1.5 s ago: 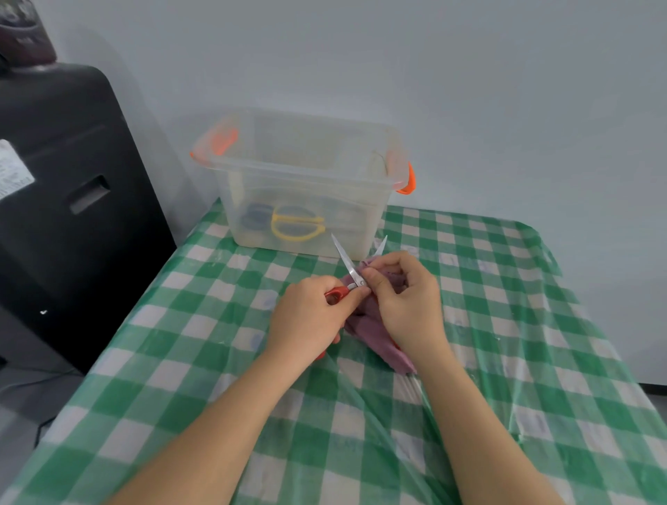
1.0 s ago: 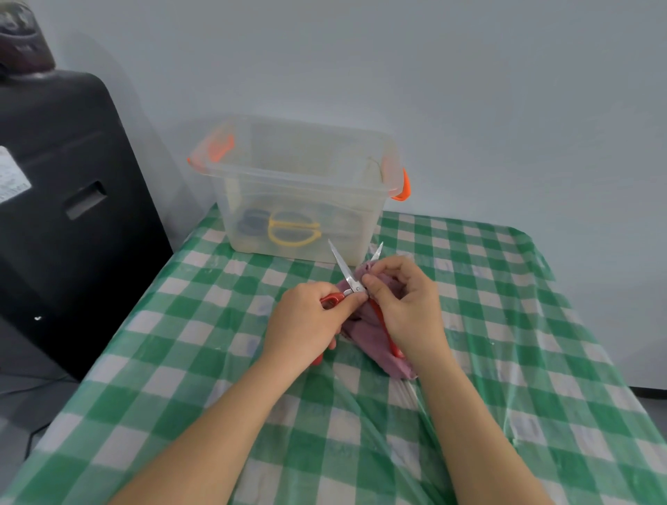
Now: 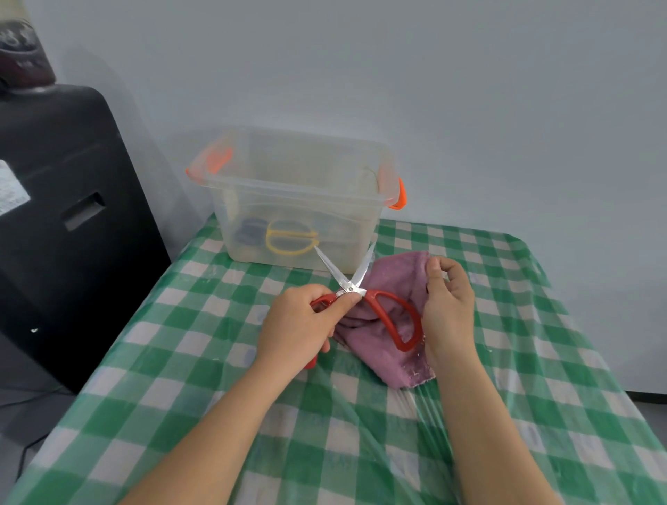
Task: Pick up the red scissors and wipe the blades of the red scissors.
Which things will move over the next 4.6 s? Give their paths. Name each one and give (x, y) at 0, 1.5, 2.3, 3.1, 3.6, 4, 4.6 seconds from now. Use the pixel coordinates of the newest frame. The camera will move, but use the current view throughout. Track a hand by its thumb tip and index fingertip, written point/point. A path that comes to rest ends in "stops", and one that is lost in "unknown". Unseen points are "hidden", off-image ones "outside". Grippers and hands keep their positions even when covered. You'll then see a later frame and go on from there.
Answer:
red-handled scissors: (352, 292) (351, 295) (359, 299) (357, 298) (364, 300) stops
purple cloth: (389, 319) (383, 323) (376, 325) (383, 326) stops
left hand: (360, 288)/(335, 322) (356, 291)/(336, 318) (368, 298)/(344, 321) (365, 295)/(347, 315) (370, 300)/(345, 325) (377, 299)/(353, 326) (370, 300)/(347, 326)
right hand: (438, 255)/(421, 262) (381, 282)/(377, 273) (372, 271)/(390, 270) (376, 285)/(382, 279) (373, 273)/(388, 274) (408, 258)/(407, 267) (373, 276)/(388, 265)

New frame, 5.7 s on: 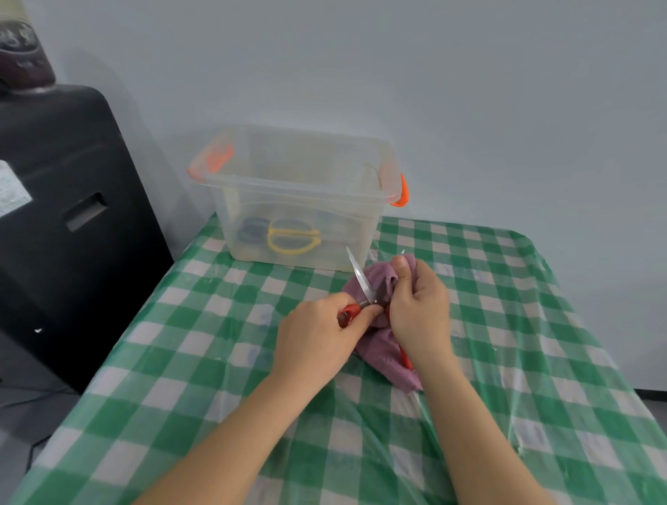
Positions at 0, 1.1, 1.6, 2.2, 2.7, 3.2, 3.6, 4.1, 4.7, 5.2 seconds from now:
red-handled scissors: (372, 301) (370, 300) (373, 300) (375, 301) (384, 304) (370, 296) (371, 300) (361, 291) (369, 305) (352, 293)
purple cloth: (380, 325) (391, 319) (386, 322) (389, 314) (390, 313) (398, 306) (391, 312) (398, 305) (391, 313) (386, 318)
left hand: (381, 301)/(352, 329) (381, 299)/(352, 329) (379, 300)/(357, 325) (381, 302)/(353, 329) (392, 309)/(358, 330) (380, 298)/(350, 322) (379, 301)/(343, 324) (369, 288)/(337, 318) (377, 304)/(340, 329) (359, 293)/(328, 314)
right hand: (399, 258)/(395, 290) (410, 257)/(393, 274) (398, 254)/(388, 263) (387, 269)/(384, 260) (420, 248)/(411, 269) (416, 250)/(400, 278) (387, 267)/(384, 267) (418, 252)/(395, 266) (395, 262)/(386, 276) (372, 278)/(366, 296)

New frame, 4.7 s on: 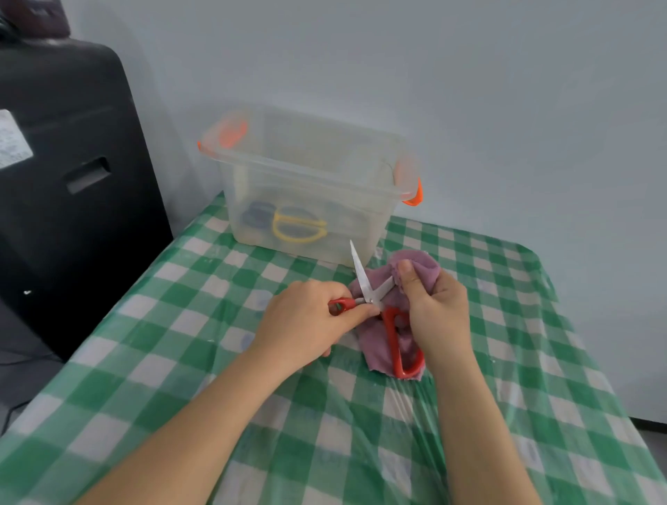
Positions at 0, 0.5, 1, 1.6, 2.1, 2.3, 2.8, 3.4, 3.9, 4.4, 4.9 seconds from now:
red-handled scissors: (373, 301) (356, 287) (379, 265) (367, 257) (333, 258) (331, 270) (350, 288) (353, 291) (361, 291) (353, 287) (362, 299)
purple cloth: (394, 312) (389, 316) (390, 313) (381, 313) (385, 312) (392, 310) (382, 319) (387, 320) (378, 320) (381, 316) (377, 314)
left hand: (381, 301)/(340, 323) (364, 287)/(328, 306) (295, 227)/(331, 249) (326, 255)/(335, 248) (319, 239)/(329, 246) (317, 242)/(327, 255) (344, 260)/(349, 272) (344, 264)/(349, 274) (353, 269)/(362, 276) (348, 263)/(355, 270) (354, 270)/(360, 274)
right hand: (403, 261)/(393, 273) (379, 274)/(370, 292) (410, 261)/(394, 272) (397, 258)/(378, 262) (405, 249)/(383, 253) (440, 255)/(418, 250) (363, 280)/(354, 292) (381, 282)/(383, 280) (355, 279)/(374, 282) (368, 277)/(369, 269) (372, 268)/(375, 269)

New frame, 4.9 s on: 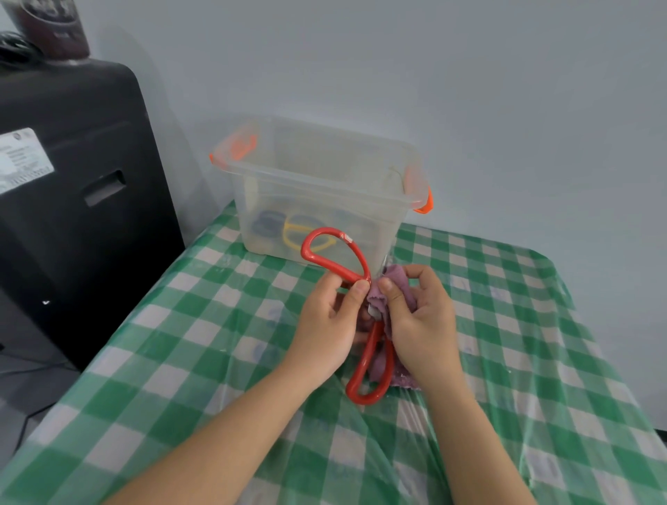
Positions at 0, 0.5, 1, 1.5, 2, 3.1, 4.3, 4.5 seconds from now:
right hand: (383, 278)/(386, 280) (374, 288)/(387, 286) (365, 297)/(385, 291) (384, 279)/(396, 283) (362, 293)/(376, 278) (394, 278)/(382, 274) (375, 289)/(396, 281) (394, 276)/(399, 275)

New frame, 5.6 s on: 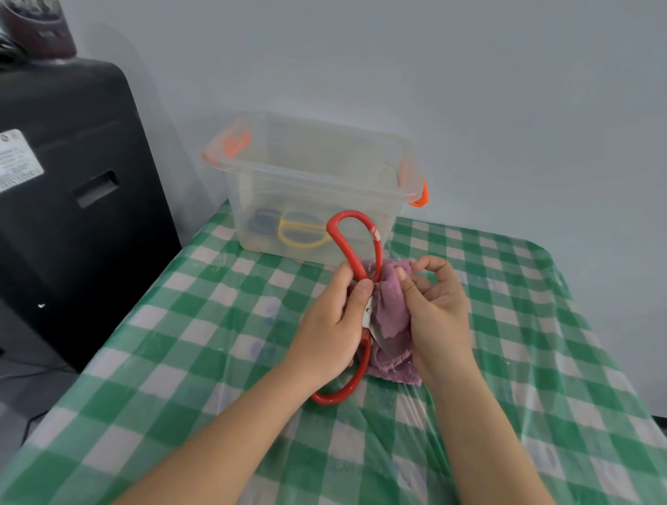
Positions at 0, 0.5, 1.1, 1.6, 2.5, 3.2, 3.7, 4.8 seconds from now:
red-handled scissors: (368, 314) (369, 318) (378, 326) (352, 301) (364, 310) (365, 309) (359, 306) (353, 298)
purple cloth: (393, 321) (395, 322) (405, 320) (382, 317) (392, 322) (386, 323) (403, 308) (379, 329)
left hand: (368, 278)/(381, 283) (368, 278)/(382, 278) (378, 286)/(389, 293) (346, 262)/(361, 259) (361, 268)/(376, 268) (366, 273)/(371, 275) (357, 268)/(371, 266) (349, 265)/(358, 273)
right hand: (394, 269)/(407, 268) (394, 271)/(405, 261) (425, 260)/(422, 262) (373, 277)/(378, 257) (389, 272)/(404, 261) (373, 284)/(396, 255) (432, 259)/(431, 240) (354, 296)/(370, 277)

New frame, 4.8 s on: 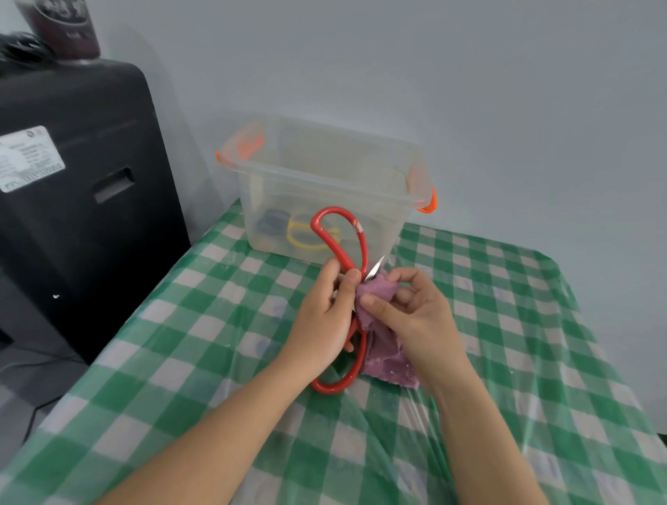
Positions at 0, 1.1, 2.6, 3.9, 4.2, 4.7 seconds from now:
red-handled scissors: (360, 302) (389, 301) (361, 286) (369, 294) (366, 290) (364, 289)
purple cloth: (385, 333) (403, 326) (392, 324) stops
left hand: (356, 269)/(365, 277) (350, 263)/(362, 287) (370, 282)/(368, 302) (375, 299)/(388, 286) (367, 296)/(383, 295) (364, 295)/(381, 296)
right hand: (360, 300)/(377, 281) (413, 275)/(425, 273) (387, 290)/(396, 275) (371, 289)/(407, 249) (389, 278)/(421, 249) (379, 277)/(407, 247)

